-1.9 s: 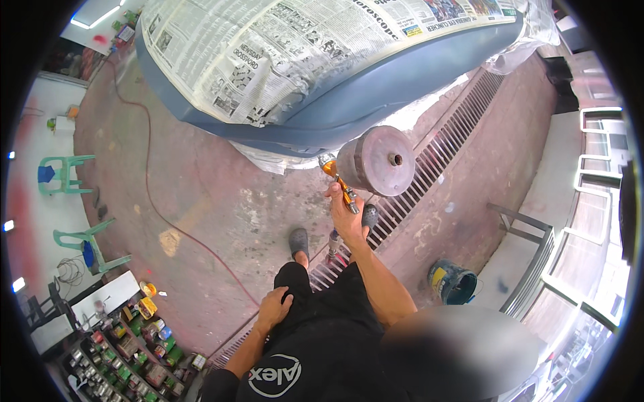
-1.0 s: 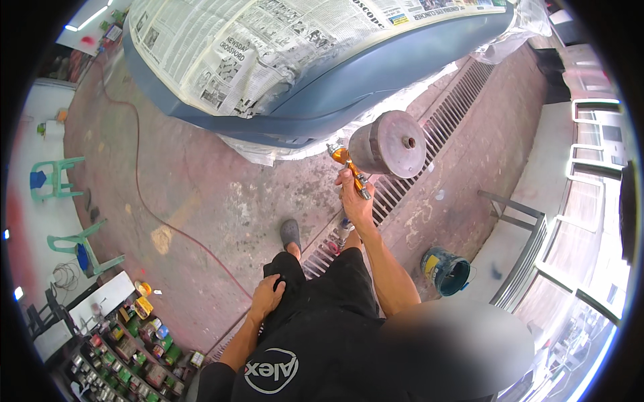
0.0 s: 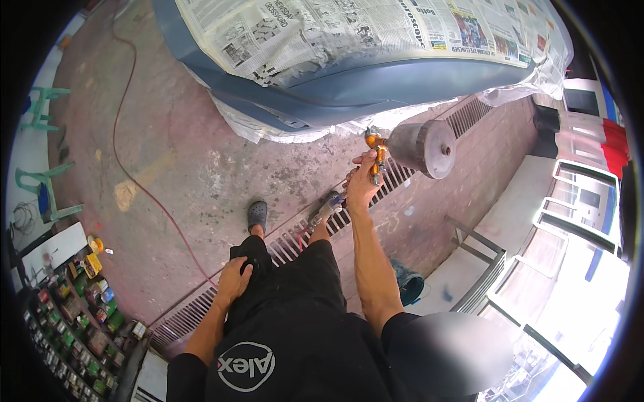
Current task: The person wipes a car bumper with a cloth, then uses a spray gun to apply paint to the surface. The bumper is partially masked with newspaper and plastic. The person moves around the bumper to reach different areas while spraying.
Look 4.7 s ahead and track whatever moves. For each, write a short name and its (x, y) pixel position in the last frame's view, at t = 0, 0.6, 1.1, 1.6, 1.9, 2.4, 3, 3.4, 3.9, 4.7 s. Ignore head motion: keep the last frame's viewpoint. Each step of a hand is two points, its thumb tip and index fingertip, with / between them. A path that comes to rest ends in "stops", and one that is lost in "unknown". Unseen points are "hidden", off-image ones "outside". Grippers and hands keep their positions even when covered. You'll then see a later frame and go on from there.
orange spray gun with metal cup: (399, 151) (323, 247) (323, 301) (275, 350) (260, 344) (291, 358) (228, 318) (210, 302) (235, 245) (213, 280)
left hand: (250, 266)/(245, 257) (227, 254)/(224, 246) (215, 250)/(212, 240) (229, 275)/(229, 261) (189, 273)/(187, 267) (160, 264)/(160, 256) (111, 221)/(114, 223) (112, 199)/(116, 200) (115, 204)/(113, 201) (126, 131)/(127, 135)
right hand: (371, 151)/(359, 156) (301, 249)/(301, 233) (315, 319)/(323, 312) (258, 355)/(260, 352) (248, 350)/(249, 347) (266, 353)/(266, 350) (204, 322)/(208, 322) (192, 315)/(201, 308) (208, 259)/(209, 256) (186, 263)/(184, 265)

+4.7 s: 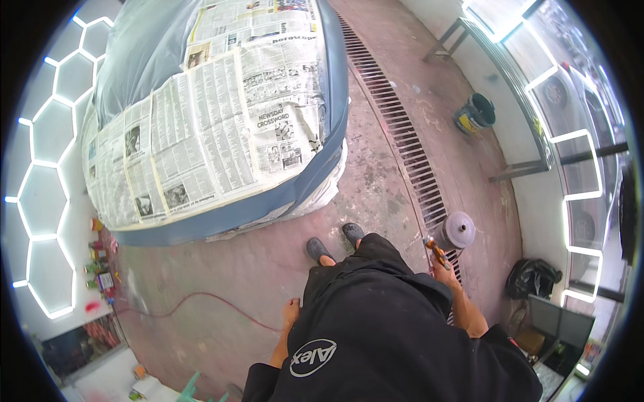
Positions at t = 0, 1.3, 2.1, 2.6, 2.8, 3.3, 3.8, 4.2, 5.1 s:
orange spray gun with metal cup: (450, 238) (484, 255) (492, 248) (499, 203) (501, 190) (514, 140) (505, 89) (475, 56) (431, 63)
red air hose: (216, 297) (216, 297) (216, 297) (216, 297) (216, 297) hidden hidden hidden (433, 75)
left hand: (297, 295)/(298, 297) (345, 243)/(338, 244) (377, 187)/(370, 192) (374, 150)/(367, 156) (371, 170)/(365, 177) (404, 142)/(398, 148) (404, 119)/(399, 126) (408, 50)/(403, 54) (460, 50)/(457, 52)
right hand: (432, 257)/(431, 262) (464, 265)/(458, 271) (471, 243)/(465, 248) (483, 200)/(479, 206) (486, 191)/(481, 198) (500, 149)/(496, 155) (495, 96)/(494, 103) (471, 65)/(472, 70) (427, 68)/(427, 71)

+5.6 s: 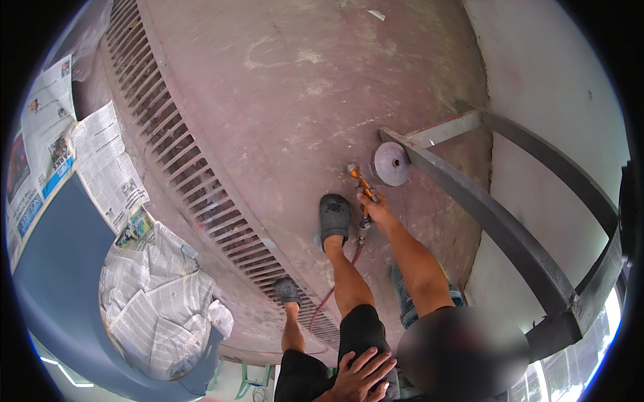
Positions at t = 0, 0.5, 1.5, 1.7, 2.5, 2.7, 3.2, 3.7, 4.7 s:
red air hose: (328, 295) (339, 287) stops
left hand: (385, 382)/(392, 361) (398, 372)/(403, 350) (320, 384)/(319, 374) (333, 380)/(333, 372) (315, 386)/(319, 379) (297, 401)/(303, 393) outside (297, 389)/(303, 379) (314, 397)/(316, 394)
right hand: (354, 194)/(358, 194) (375, 214)/(379, 201) (331, 346)/(335, 310) (290, 368)/(293, 333) (166, 359)/(165, 340) (155, 359)/(154, 342) (160, 356)/(163, 348) (178, 375)/(181, 367) (218, 385)/(220, 382)

